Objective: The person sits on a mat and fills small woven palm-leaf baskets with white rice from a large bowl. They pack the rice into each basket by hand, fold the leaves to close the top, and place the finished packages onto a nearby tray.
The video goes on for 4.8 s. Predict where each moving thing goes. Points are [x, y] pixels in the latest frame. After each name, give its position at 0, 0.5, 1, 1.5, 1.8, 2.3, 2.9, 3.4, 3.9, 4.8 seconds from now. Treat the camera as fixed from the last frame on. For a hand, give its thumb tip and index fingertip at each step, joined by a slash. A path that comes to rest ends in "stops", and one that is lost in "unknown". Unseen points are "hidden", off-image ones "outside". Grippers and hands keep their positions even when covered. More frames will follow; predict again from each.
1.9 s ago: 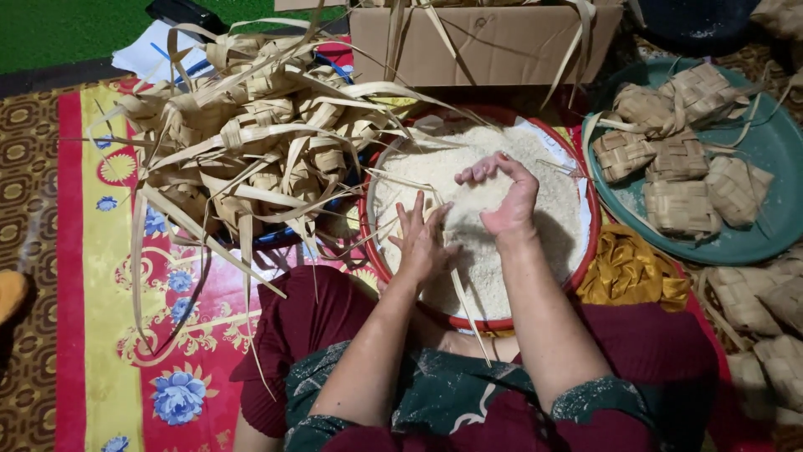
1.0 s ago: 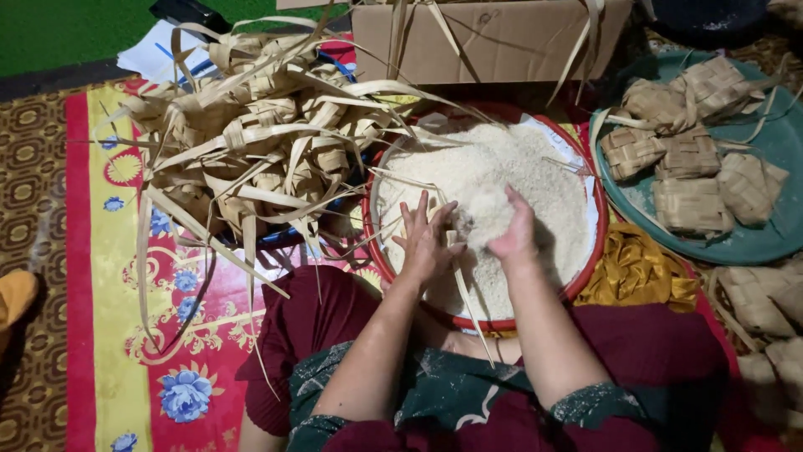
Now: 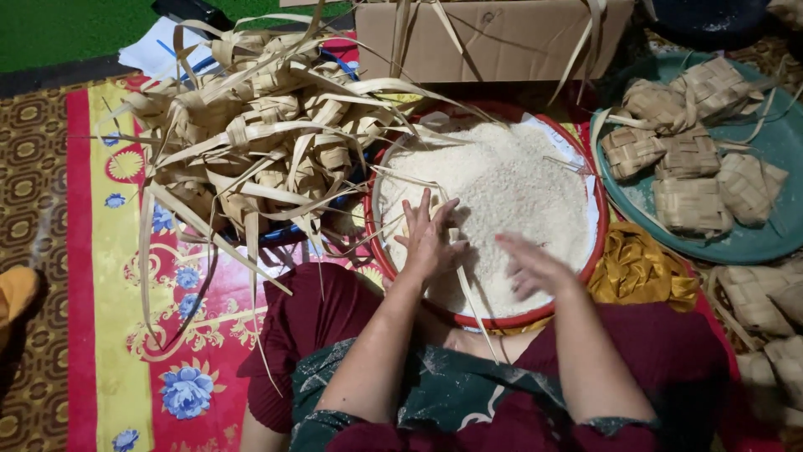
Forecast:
right hand: [505, 222]/[512, 239] [513, 190]/[495, 181] [519, 148]/[500, 163] [514, 193]/[517, 213] [507, 193]/[489, 191] [520, 141]/[505, 159] [506, 200]/[514, 215] [513, 161]/[498, 172] [511, 164]/[501, 170] [525, 154]/[507, 167]

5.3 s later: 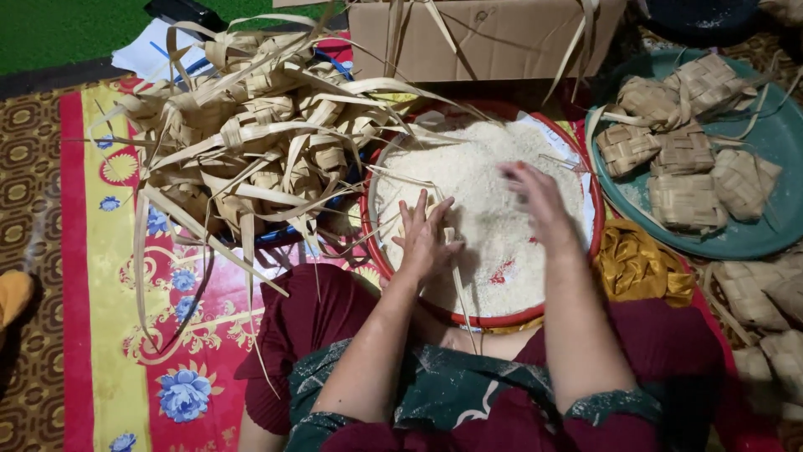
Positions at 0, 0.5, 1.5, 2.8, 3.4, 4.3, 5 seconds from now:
right hand: [520, 165]/[512, 168] [495, 205]/[482, 210] [436, 232]/[449, 240] [502, 185]/[482, 191] [498, 152]/[478, 162] [508, 170]/[492, 180] [494, 228]/[509, 228]

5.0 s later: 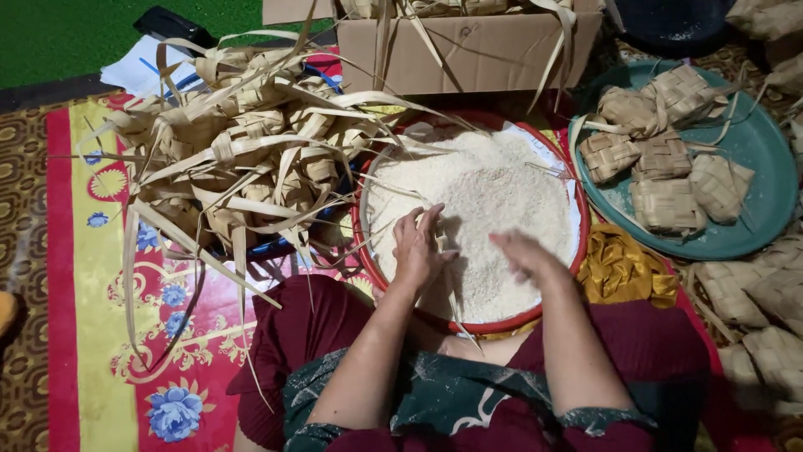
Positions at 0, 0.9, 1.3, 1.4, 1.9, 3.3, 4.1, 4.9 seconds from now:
woven palm-leaf basket: [437, 241] [437, 242] [436, 239] [437, 241] [436, 244] [462, 242] [461, 239] [467, 243]
left hand: [457, 256]/[441, 207] [454, 256]/[440, 206] [456, 258]/[441, 207] [456, 259]/[441, 208] [454, 259]/[438, 210] [481, 282]/[451, 205] stops
right hand: [484, 232]/[499, 232] [503, 150]/[484, 165] [504, 206]/[511, 218] [481, 219]/[499, 227] [496, 172]/[480, 182] [464, 252]/[467, 240] [461, 262]/[477, 230] [467, 264]/[477, 233]

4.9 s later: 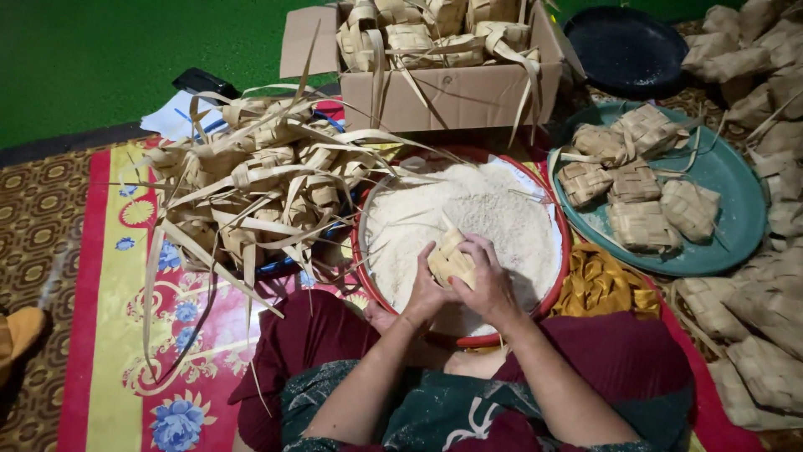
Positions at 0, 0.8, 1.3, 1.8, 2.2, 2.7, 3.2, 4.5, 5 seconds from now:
woven palm-leaf basket: [452, 261] [453, 269] [458, 260] [327, 157] [278, 180] hidden hidden hidden hidden
woven palm-leaf basket: [644, 226] [644, 226] [644, 226] [644, 226] [644, 226] [644, 226] [644, 226] [462, 241] [427, 248]
left hand: [468, 299]/[429, 241] [459, 269]/[444, 243] [441, 235]/[440, 233] [308, 129]/[306, 129] [252, 150]/[248, 147] [342, 168]/[310, 161] [556, 203]/[565, 185] [476, 266]/[433, 219] [431, 243]/[411, 224]
right hand: [451, 279]/[458, 249] [461, 251]/[451, 249] [525, 235]/[527, 222] [519, 246]/[514, 234] [506, 253]/[501, 245] [493, 249]/[483, 247] [665, 223]/[673, 217] [486, 234]/[492, 225] [431, 252]/[438, 259]

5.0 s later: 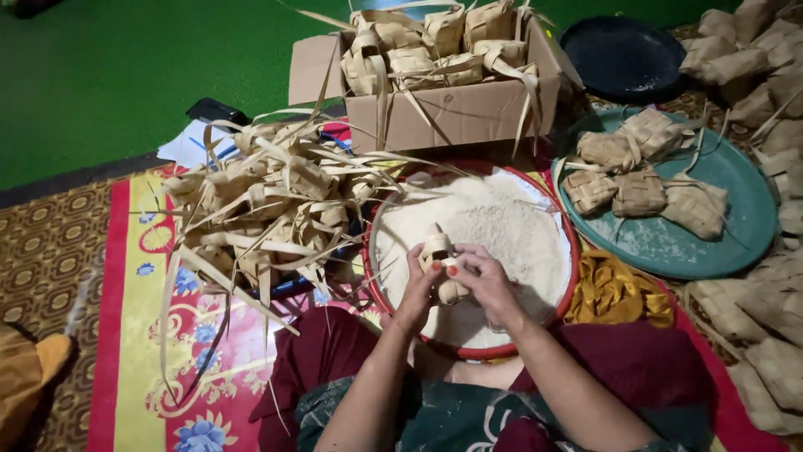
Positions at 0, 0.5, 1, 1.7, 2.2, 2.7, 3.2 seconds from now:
woven palm-leaf basket: [442, 264] [436, 268] [433, 268] [410, 254] [365, 248] [365, 238] [375, 245]
left hand: [445, 259]/[424, 241] [442, 258]/[429, 254] [461, 283]/[428, 254] [435, 268]/[397, 229] [396, 254]/[347, 220] [392, 255]/[348, 219] [396, 258]/[359, 222]
right hand: [445, 268]/[452, 274] [444, 301]/[453, 305] [450, 274]/[449, 259] [454, 256]/[448, 246] [409, 317]/[416, 303] [380, 290]/[387, 281] [414, 266]/[427, 244]

